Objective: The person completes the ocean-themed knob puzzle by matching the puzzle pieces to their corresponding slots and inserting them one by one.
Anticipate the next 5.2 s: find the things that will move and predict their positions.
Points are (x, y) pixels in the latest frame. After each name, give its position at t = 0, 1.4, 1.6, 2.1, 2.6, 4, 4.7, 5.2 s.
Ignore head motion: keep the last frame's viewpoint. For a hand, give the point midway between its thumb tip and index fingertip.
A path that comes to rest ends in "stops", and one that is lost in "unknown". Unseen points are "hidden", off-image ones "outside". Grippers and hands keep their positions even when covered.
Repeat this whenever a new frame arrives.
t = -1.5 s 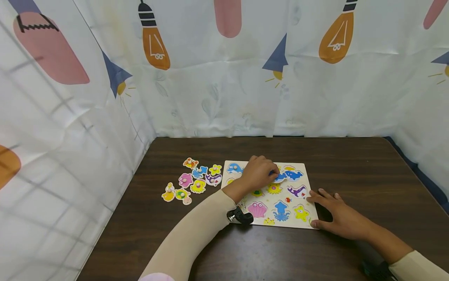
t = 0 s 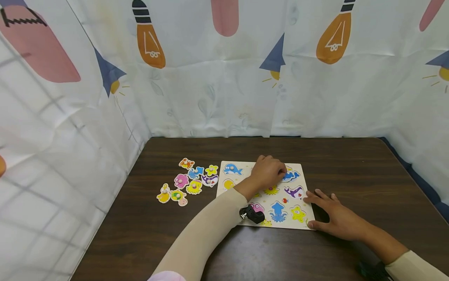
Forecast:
left hand: (281, 175) (286, 175) (286, 175) (283, 176) (273, 177) (220, 182) (190, 184) (172, 189)

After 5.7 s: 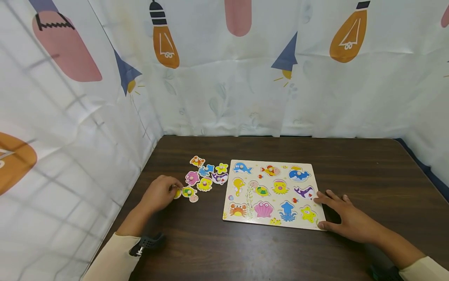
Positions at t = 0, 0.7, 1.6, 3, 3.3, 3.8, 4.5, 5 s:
yellow seahorse puzzle piece: (177, 193) (174, 189) (175, 188) (210, 184) (215, 184) (223, 185) (232, 186) (236, 186)
left hand: (170, 190) (164, 190) (163, 191) (200, 187) (205, 187) (214, 188) (223, 188) (227, 188)

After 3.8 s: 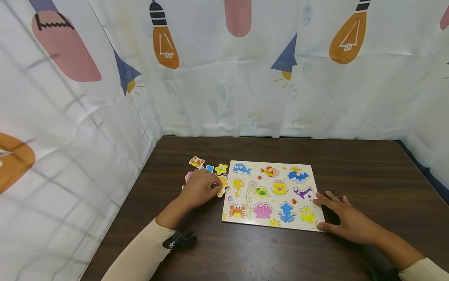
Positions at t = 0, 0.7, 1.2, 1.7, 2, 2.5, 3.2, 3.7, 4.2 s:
yellow seahorse puzzle piece: (222, 186) (231, 187) (235, 187) stops
left hand: (213, 188) (222, 189) (226, 188) (228, 188) (229, 188) (231, 189) (217, 190) (202, 192) (186, 194)

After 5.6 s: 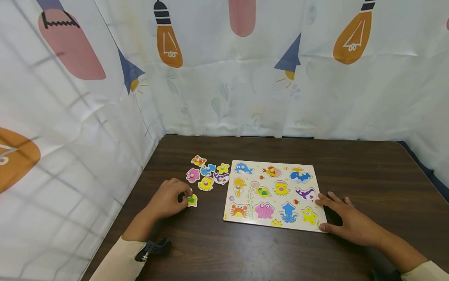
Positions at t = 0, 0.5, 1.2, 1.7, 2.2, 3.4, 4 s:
green turtle puzzle piece: (192, 200) (200, 197) (219, 191) (230, 189) (242, 188) (262, 191) (263, 191)
left hand: (180, 199) (187, 199) (207, 192) (219, 189) (232, 189) (253, 190) (256, 192)

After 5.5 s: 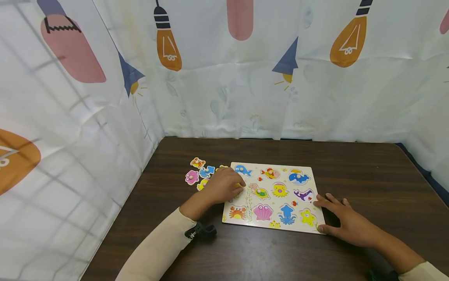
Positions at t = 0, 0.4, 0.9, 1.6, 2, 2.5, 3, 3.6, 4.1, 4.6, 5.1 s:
yellow octopus puzzle piece: (202, 185) hidden hidden (207, 186) (207, 187) (211, 185) (222, 184) (235, 185) (245, 185) (254, 186) (262, 187)
left hand: (237, 190) (224, 189) (210, 186) (198, 187) (198, 187) (201, 186) (213, 186) (227, 186) (237, 187) (246, 187) (254, 187)

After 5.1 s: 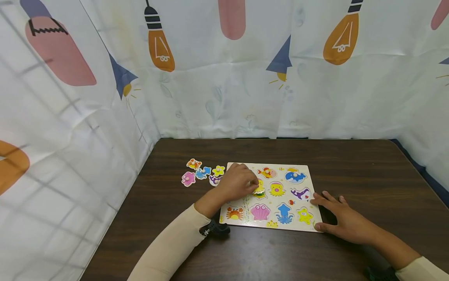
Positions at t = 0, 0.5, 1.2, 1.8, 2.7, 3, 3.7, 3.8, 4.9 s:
yellow octopus puzzle piece: (258, 187) (266, 187) (276, 189) stops
left hand: (251, 187) (257, 188) (268, 190) (271, 190) (271, 191) (267, 190) (247, 186) (243, 186) (212, 183)

